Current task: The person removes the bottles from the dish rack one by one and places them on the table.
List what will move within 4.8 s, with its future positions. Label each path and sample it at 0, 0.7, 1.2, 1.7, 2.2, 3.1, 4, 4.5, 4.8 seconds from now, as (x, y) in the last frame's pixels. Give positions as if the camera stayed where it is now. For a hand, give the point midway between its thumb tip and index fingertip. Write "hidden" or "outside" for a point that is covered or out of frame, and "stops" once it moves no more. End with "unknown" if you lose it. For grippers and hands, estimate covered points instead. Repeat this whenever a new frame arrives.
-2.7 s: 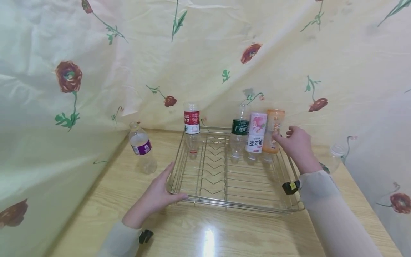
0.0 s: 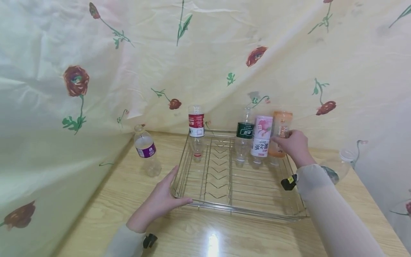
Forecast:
orange-labeled plastic bottle: (279, 136) (281, 134) (282, 133) (283, 133) (282, 132) (278, 132) (274, 137) (271, 138) (269, 139)

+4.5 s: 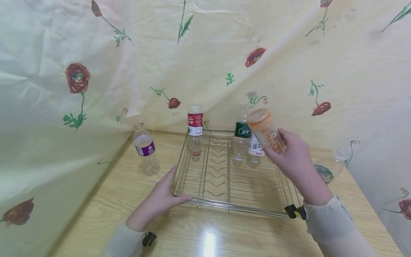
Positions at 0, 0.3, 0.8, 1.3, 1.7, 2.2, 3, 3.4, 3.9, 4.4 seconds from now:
orange-labeled plastic bottle: (269, 137) (268, 138) (265, 142) (262, 146) (258, 149) (257, 152) (254, 157) (251, 159) (248, 162) (245, 168)
right hand: (276, 139) (277, 141) (275, 145) (272, 149) (269, 152) (268, 154) (265, 159) (263, 162) (261, 164) (256, 169)

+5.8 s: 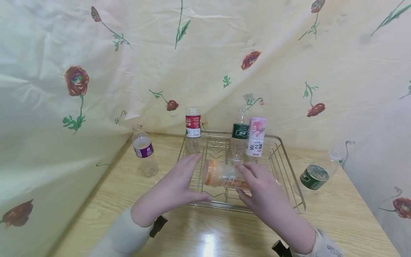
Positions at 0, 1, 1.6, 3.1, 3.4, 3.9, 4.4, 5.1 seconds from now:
orange-labeled plastic bottle: (235, 178) (230, 183) (226, 185) (223, 187) (221, 184) (218, 182) (214, 173) (207, 170)
left hand: (214, 176) (220, 180) (219, 184) (213, 190) (213, 189) (210, 189) (205, 182) (200, 181)
right hand: (244, 178) (234, 184) (229, 185) (226, 186) (226, 186) (234, 176) (248, 171) (262, 165)

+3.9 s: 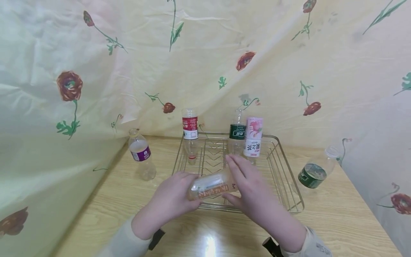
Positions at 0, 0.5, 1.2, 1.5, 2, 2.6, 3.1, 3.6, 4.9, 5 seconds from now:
orange-labeled plastic bottle: (216, 183) (212, 174) (205, 171) (199, 168) (189, 166) (181, 164) (174, 164) (169, 163) (150, 164) (149, 165)
left hand: (207, 190) (202, 184) (197, 183) (195, 181) (187, 180) (181, 178) (175, 178) (171, 178) (158, 181) (157, 182)
right hand: (231, 177) (245, 171) (258, 165) (265, 166) (271, 167) (279, 169) (286, 172) (290, 176) (296, 187) (295, 188)

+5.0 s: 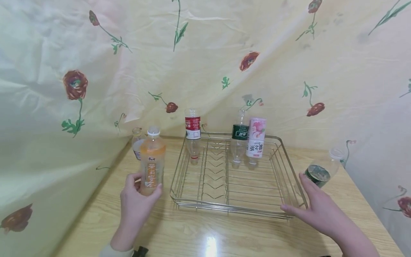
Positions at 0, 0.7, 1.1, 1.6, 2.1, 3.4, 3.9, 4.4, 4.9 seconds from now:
orange-labeled plastic bottle: (152, 164) (150, 165) (151, 165) (151, 168) (150, 170) (154, 174) stops

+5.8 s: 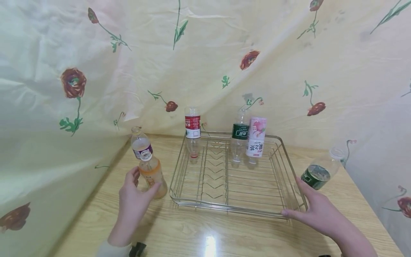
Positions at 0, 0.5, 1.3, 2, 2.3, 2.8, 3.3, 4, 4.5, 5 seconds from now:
left hand: (155, 174) (151, 167) (154, 160) (166, 153) (167, 151) (179, 149) (186, 143) (189, 138) (192, 132) (195, 131)

